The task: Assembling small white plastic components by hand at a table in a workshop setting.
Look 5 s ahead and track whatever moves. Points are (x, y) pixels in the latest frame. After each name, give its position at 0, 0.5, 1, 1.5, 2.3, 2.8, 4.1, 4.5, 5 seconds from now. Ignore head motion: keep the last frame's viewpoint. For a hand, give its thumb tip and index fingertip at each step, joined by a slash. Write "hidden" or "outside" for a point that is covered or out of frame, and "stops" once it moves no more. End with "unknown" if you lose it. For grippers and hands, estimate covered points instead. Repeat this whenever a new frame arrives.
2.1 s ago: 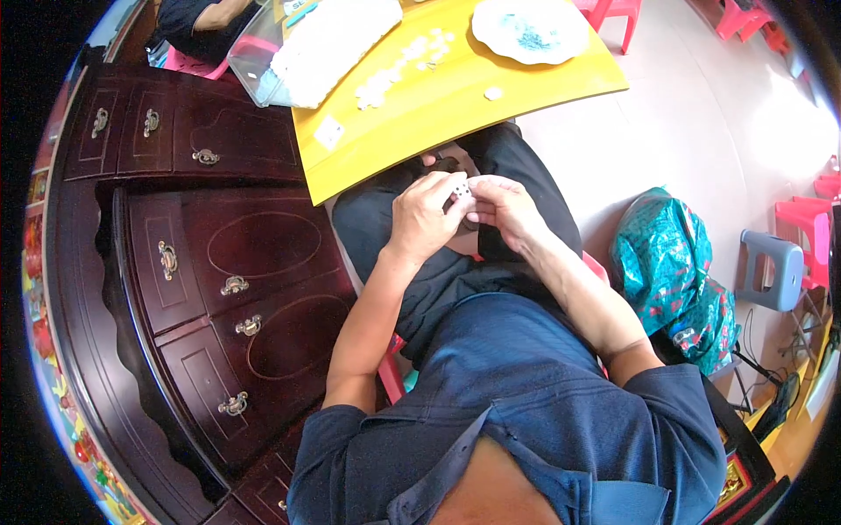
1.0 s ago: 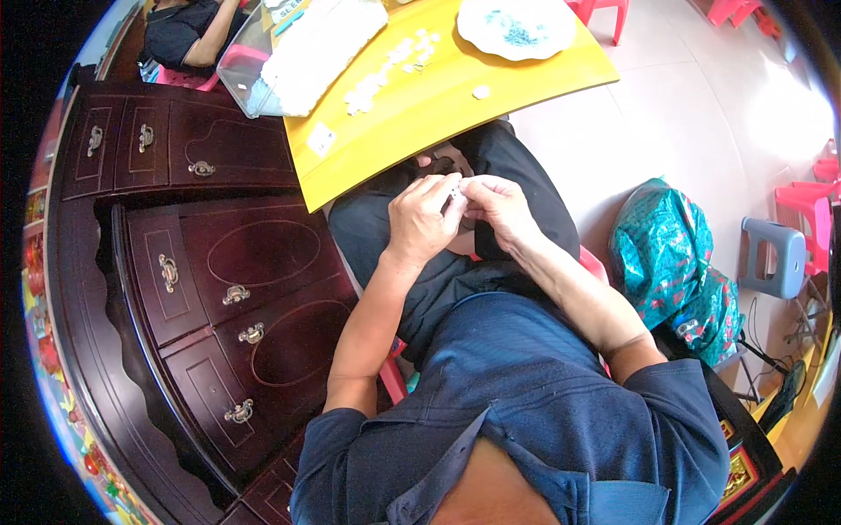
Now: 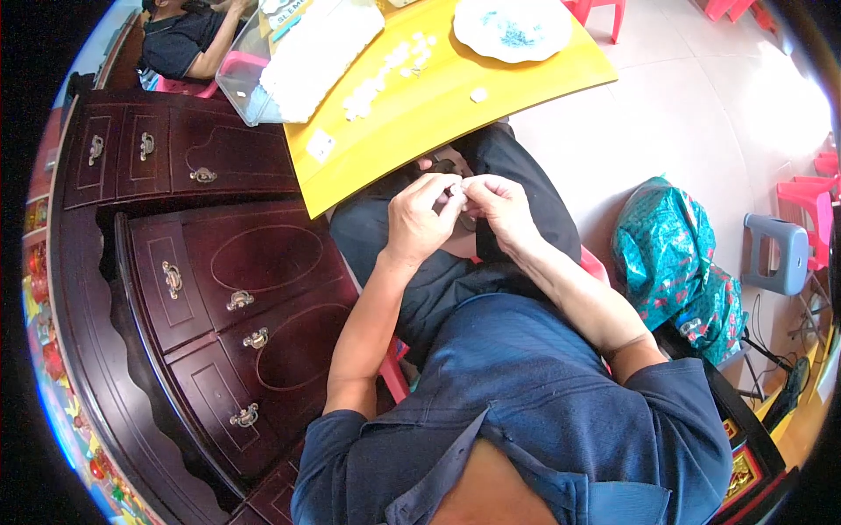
round white plastic assembly: (457, 189) (453, 147) (482, 86) stops
left hand: (461, 195)/(457, 182) (458, 152)/(456, 149) (470, 98)/(461, 81) (433, 93)/(423, 73) (432, 111)/(413, 94) (423, 155)/(408, 143) (410, 165)/(407, 161) (398, 174)/(395, 173) (384, 183)/(381, 180)
right hand: (468, 183)/(459, 190) (486, 166)/(474, 171) (489, 169)/(477, 173) (487, 170)/(475, 177) (486, 172)/(474, 179) (392, 115)/(386, 97) (406, 124)/(407, 121) (405, 116)/(409, 110) (405, 120)/(409, 114)

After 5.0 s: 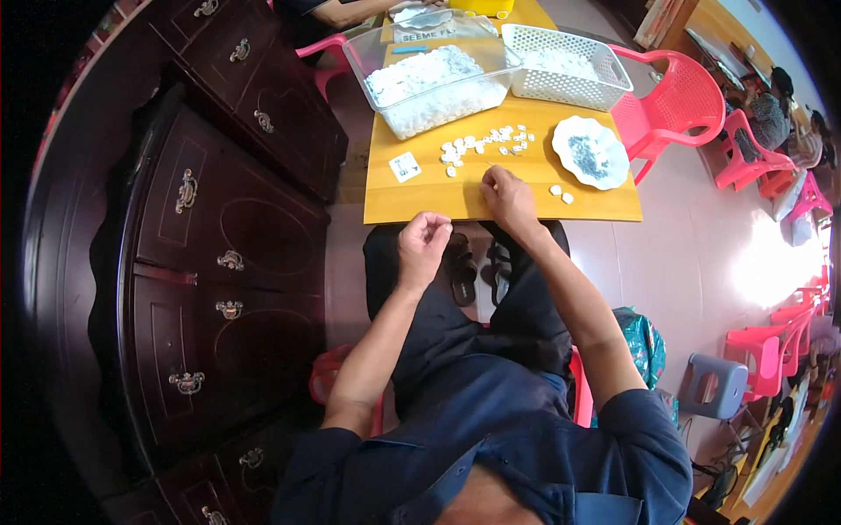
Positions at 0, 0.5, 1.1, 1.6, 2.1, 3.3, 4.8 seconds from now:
small white plastic housing: hidden (496, 241) (513, 248) (508, 262) (502, 267) (502, 265) (510, 260)
left hand: (447, 226)/(446, 223) (484, 249)/(488, 245) (500, 253)/(500, 249) (493, 259)/(497, 254) (494, 262)/(500, 251) (493, 261)/(499, 238) (460, 185)/(455, 182)
right hand: (484, 185)/(490, 182) (499, 234)/(495, 234) (516, 249)/(511, 249) (514, 262)/(506, 254) (507, 266)/(509, 258) (506, 264)/(516, 263) (514, 259)/(522, 260)

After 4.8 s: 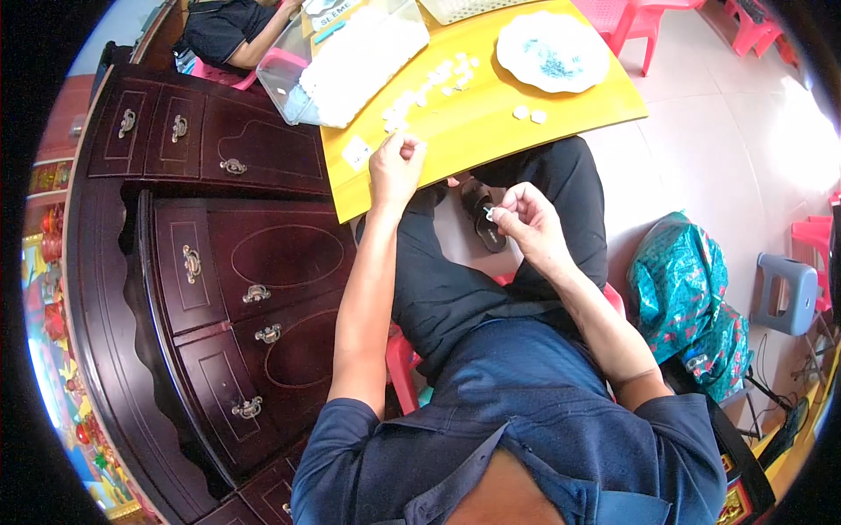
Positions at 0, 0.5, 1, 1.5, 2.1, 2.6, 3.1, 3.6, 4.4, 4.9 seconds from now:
small white plastic housing: (490, 214) (493, 212) (514, 193) (498, 205) (487, 217) stops
round white plastic cap: (407, 135) (461, 194) (530, 247) (477, 205) (477, 204) (478, 206) (485, 212) (485, 215) hidden hidden
left hand: (421, 146)/(415, 145) (455, 194)/(459, 185) (529, 249)/(529, 243) (477, 207)/(474, 199) (469, 202)/(473, 194) (473, 205)/(477, 198) (478, 209)/(482, 202) (482, 216)/(487, 202) (492, 223)/(491, 199) (491, 221)/(493, 202)
right hand: (495, 212)/(504, 210) (497, 207)/(506, 203) (520, 194)/(522, 194) (505, 204)/(511, 196) (491, 215)/(497, 208) (490, 215)/(496, 210) (490, 216)/(497, 211) (492, 217)/(487, 213) (499, 208)/(488, 212) (501, 209)/(491, 216)

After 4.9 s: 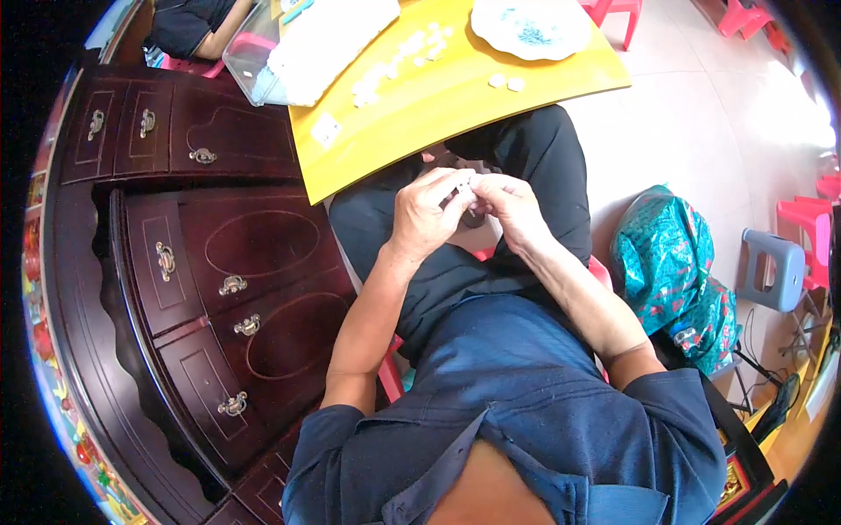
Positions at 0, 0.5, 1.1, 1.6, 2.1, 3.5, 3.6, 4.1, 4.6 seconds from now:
small white plastic housing: (465, 186) (472, 184) (457, 120) (485, 89) stops
left hand: (467, 193)/(469, 174) (472, 191)/(472, 173) (460, 123)/(457, 120) (421, 95)/(415, 79) (408, 83)/(403, 85) (376, 190)/(379, 184) (376, 186)/(378, 181) (419, 186)/(424, 180) (445, 194)/(448, 179)
right hand: (477, 181)/(467, 188) (477, 183)/(467, 188) (494, 165)/(477, 165) (484, 175)/(471, 175) (478, 180)/(468, 182) (386, 102)/(390, 98) (391, 102)/(398, 96) (457, 177)/(453, 180) (462, 193)/(460, 185)

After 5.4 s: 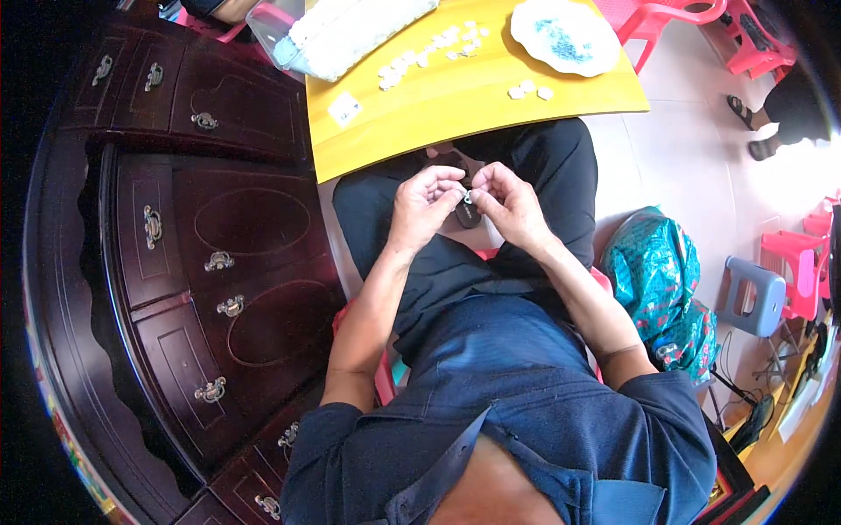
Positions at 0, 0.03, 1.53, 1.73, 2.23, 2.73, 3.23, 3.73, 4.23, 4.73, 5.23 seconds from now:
small white plastic housing: (467, 197) (466, 197) (473, 185) (474, 185) (487, 170) (498, 161) (496, 168) (475, 183) (464, 198) stops
round white plastic cap: hidden hidden hidden (385, 83) (458, 162) (512, 213) (480, 195) (446, 178) (451, 187) (456, 193) (460, 194)
left hand: (459, 192)/(462, 176) (459, 192)/(462, 176) (388, 86)/(380, 86) (398, 93)/(390, 93) (457, 163)/(456, 159) (509, 213)/(511, 209) (508, 223)/(509, 215) (447, 186)/(449, 169) (451, 196)/(452, 178) (454, 202)/(459, 183) (462, 202)/(466, 185)
right hand: (473, 194)/(476, 186) (473, 194)/(477, 188) (478, 183)/(486, 181) (478, 183)/(486, 181) (493, 167)/(501, 166) (503, 162)/(508, 162) (500, 165)/(505, 168) (481, 180)/(488, 176) (469, 197)/(475, 190) (469, 199)/(475, 193) (470, 193)/(467, 190)

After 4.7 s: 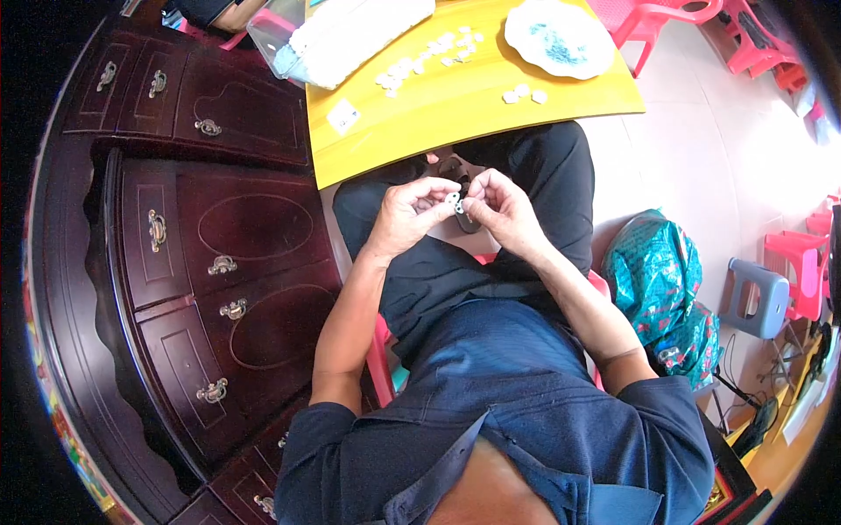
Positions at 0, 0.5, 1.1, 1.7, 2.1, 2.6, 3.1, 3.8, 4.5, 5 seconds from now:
small white plastic housing: (459, 207) (459, 203) (460, 198) (462, 199) (465, 197) (473, 190) (468, 121) (496, 95) stops
left hand: (451, 207)/(455, 189) (458, 207)/(463, 190) (468, 206)/(464, 184) (469, 209)/(465, 187) (469, 204)/(467, 190) (475, 197)/(473, 184) (473, 124)/(469, 121) (472, 80)/(471, 66) (423, 143)/(419, 142) (374, 200)/(374, 201)
right hand: (465, 204)/(471, 198) (466, 198)/(463, 195) (469, 193)/(465, 199) (470, 191)/(463, 204) (471, 192)/(463, 203) (479, 185)/(469, 195) (491, 175)/(475, 184) (485, 179)/(472, 191) (475, 161)/(465, 169) (404, 99)/(397, 92)

